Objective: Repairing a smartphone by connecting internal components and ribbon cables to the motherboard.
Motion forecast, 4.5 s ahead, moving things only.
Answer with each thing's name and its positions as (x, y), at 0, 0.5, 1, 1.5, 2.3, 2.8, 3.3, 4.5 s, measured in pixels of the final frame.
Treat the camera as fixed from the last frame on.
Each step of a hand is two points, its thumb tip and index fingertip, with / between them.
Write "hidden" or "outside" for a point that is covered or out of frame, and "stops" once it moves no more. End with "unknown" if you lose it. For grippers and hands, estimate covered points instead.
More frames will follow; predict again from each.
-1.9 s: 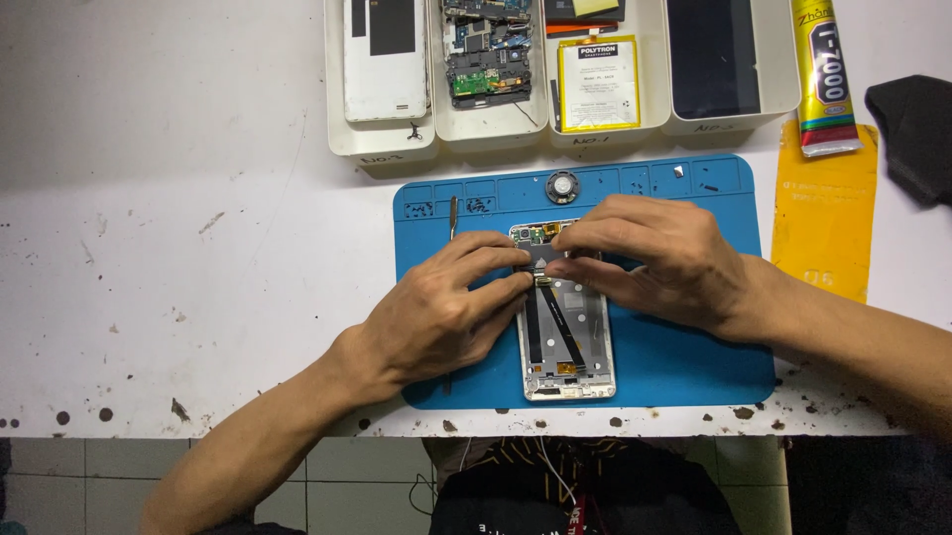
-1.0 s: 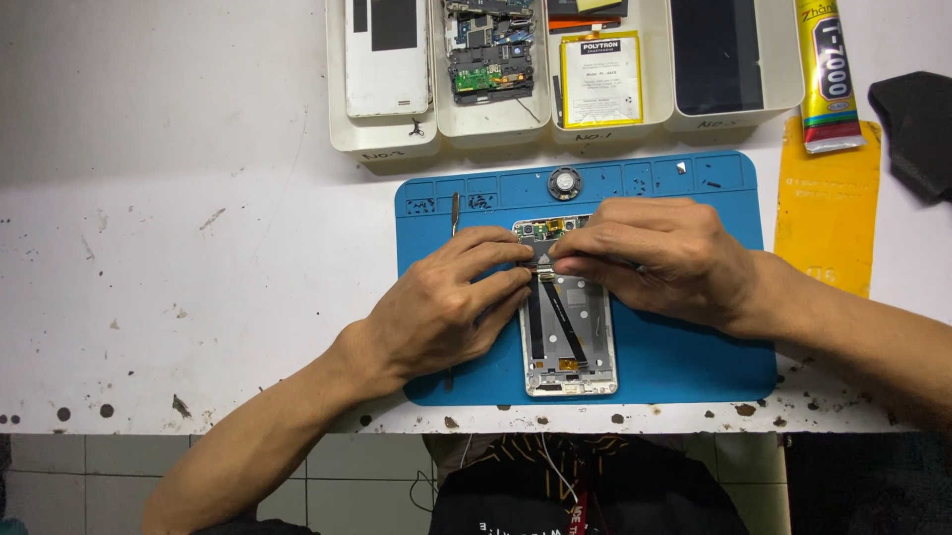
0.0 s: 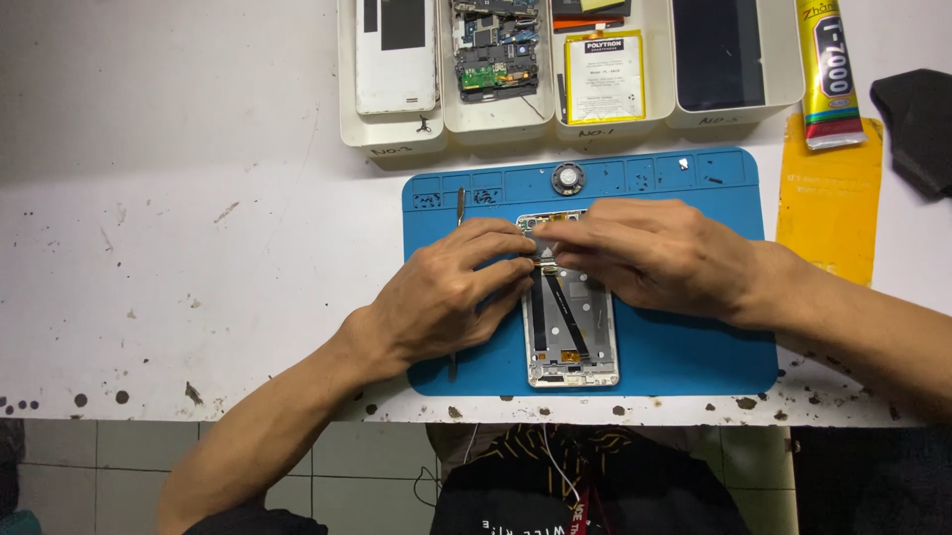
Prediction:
left hand: (528, 279)/(532, 266) (509, 250)/(511, 242) (505, 243)/(502, 238) (501, 241)/(498, 238) (518, 267)/(527, 251) unknown
right hand: (568, 269)/(537, 233) (560, 263)/(548, 238) (570, 262)/(549, 238) (571, 256)/(556, 232) (565, 268)/(552, 233) (567, 265)/(549, 240) (575, 261)/(558, 233) (568, 260)/(561, 248)

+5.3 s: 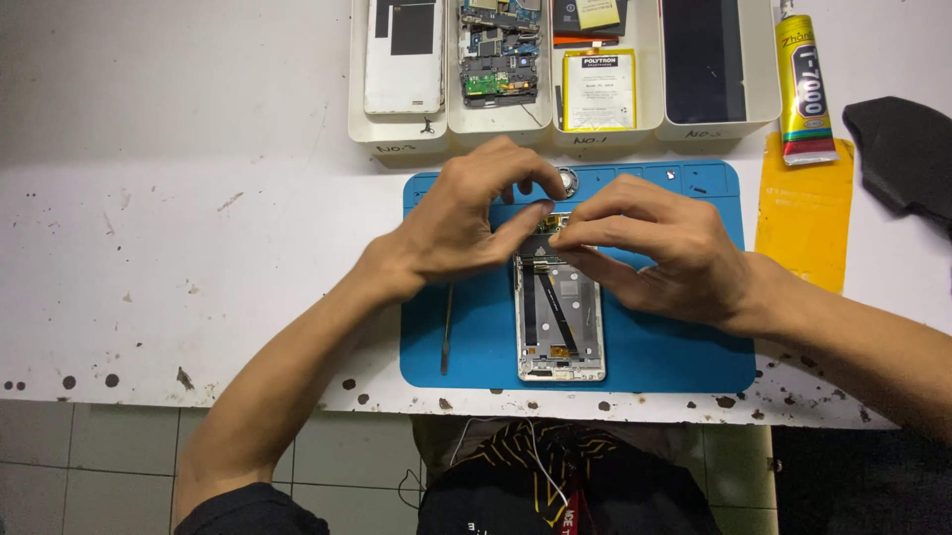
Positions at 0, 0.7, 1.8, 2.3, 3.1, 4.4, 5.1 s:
left hand: (542, 210)/(561, 196) (553, 244)/(563, 207) (552, 240)/(563, 199) (549, 245)/(564, 204) (554, 250)/(564, 208) stops

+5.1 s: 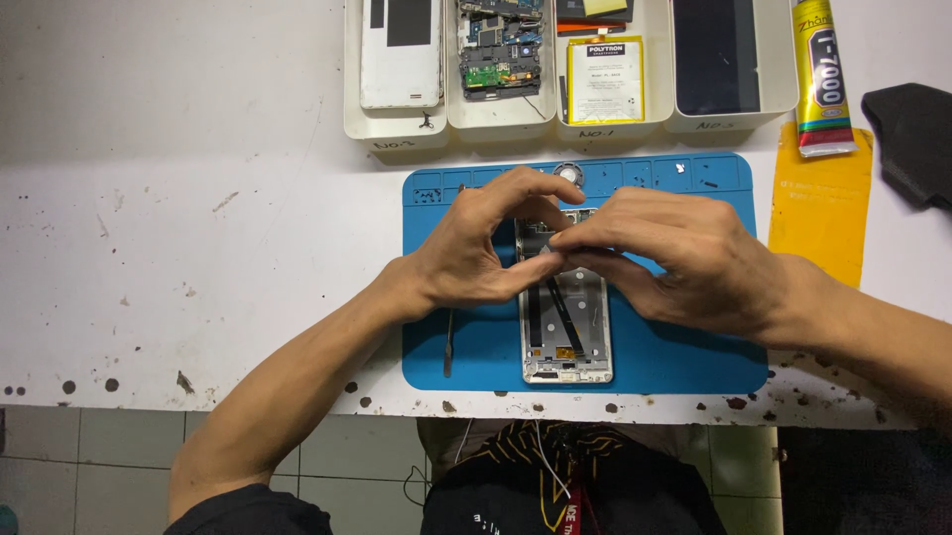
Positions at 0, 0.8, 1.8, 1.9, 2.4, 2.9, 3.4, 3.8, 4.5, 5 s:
left hand: (565, 255)/(573, 199) (575, 266)/(571, 199) (569, 261)/(575, 254) (569, 256)/(570, 252) (561, 252)/(577, 235) (573, 257)/(576, 248) (562, 254)/(581, 243) (572, 259)/(578, 244) (566, 258)/(579, 250) (573, 260)/(576, 242)

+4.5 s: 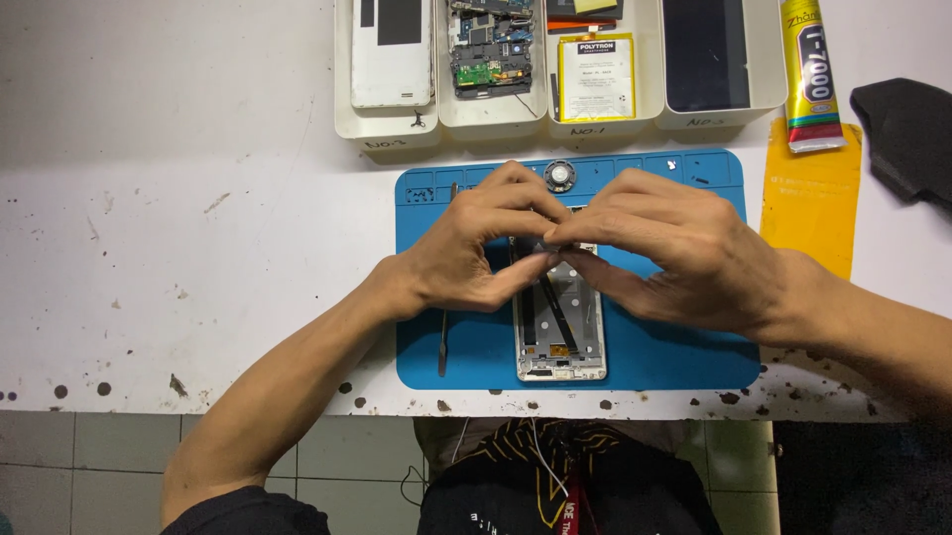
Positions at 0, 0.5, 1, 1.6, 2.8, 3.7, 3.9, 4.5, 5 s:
small black precision screwdriver: hidden hidden hidden hidden (554, 208) (472, 173) (472, 174) (548, 119) (645, 166)
left hand: (557, 256)/(570, 248) (564, 257)/(567, 239) (562, 254)/(570, 247) (557, 253)/(569, 239) (398, 129)/(409, 106) (391, 184)/(435, 181) (392, 180)/(440, 180) (392, 189)/(433, 168) (463, 242)/(424, 247)
right hand: (563, 259)/(552, 237) (562, 258)/(557, 233) (567, 262)/(551, 237) (566, 254)/(552, 228) (567, 219)/(570, 190) (483, 177)/(473, 166) (485, 176)/(475, 165) (563, 113)/(567, 81) (662, 160)/(663, 132)

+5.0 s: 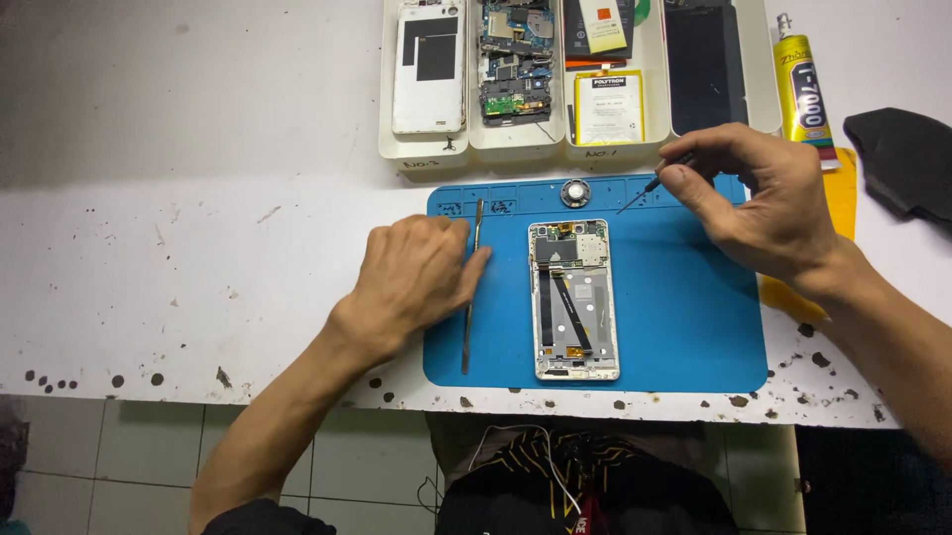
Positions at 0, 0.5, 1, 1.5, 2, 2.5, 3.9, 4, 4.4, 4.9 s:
small black precision screwdriver: (653, 183) (647, 194) (632, 196) (611, 175) (623, 195) (623, 199) (621, 198) (622, 202) (621, 197) (619, 195)
thin metal pry tool: (472, 285) (470, 311) stops
left hand: (487, 252)/(452, 257) (472, 273)/(448, 293) (522, 258)/(521, 244) (526, 223)/(574, 189) (539, 223)/(571, 193) (542, 216)/(570, 191) stops
right hand: (668, 178)/(669, 153) (658, 191)/(656, 169) (642, 191)/(645, 175) (620, 185)/(617, 163) (633, 212)/(628, 189) (634, 220)/(631, 201) (634, 214)/(632, 197) (636, 219)/(634, 202) (637, 204)/(641, 198) (630, 209)/(632, 192)

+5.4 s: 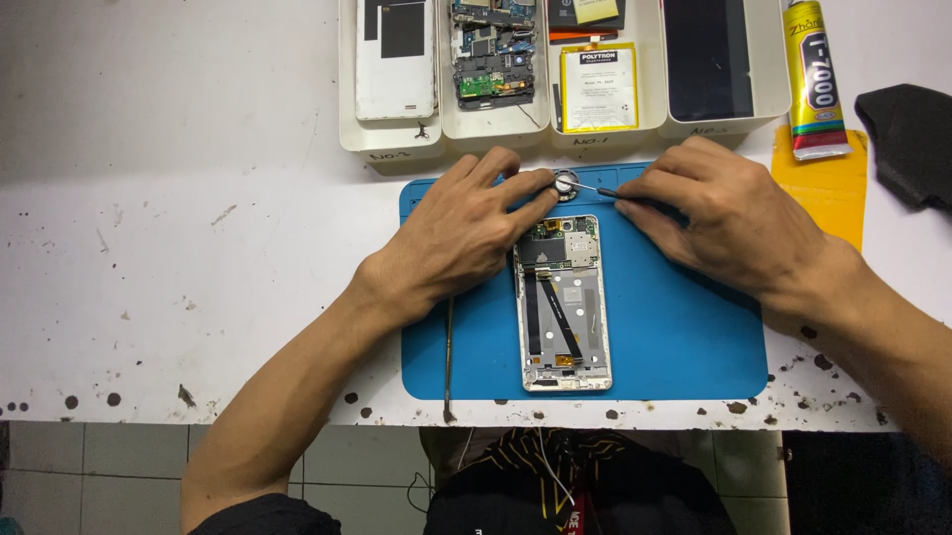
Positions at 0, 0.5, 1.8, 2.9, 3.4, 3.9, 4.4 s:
small black precision screwdriver: (608, 192) (612, 191) (609, 195) (628, 214) (630, 174) (582, 190) (579, 193)
left hand: (526, 212)/(555, 187) (522, 210)/(556, 189) (529, 213)/(555, 188) (512, 204)/(540, 189) (476, 237)/(519, 226) (485, 239)/(534, 255) (482, 237)/(531, 254)
right hand: (619, 210)/(620, 191) (623, 209)/(627, 192) (624, 216)/(621, 192) (613, 238)/(593, 201) (616, 197)/(605, 157) (570, 182)/(566, 171) (560, 189)/(561, 186)

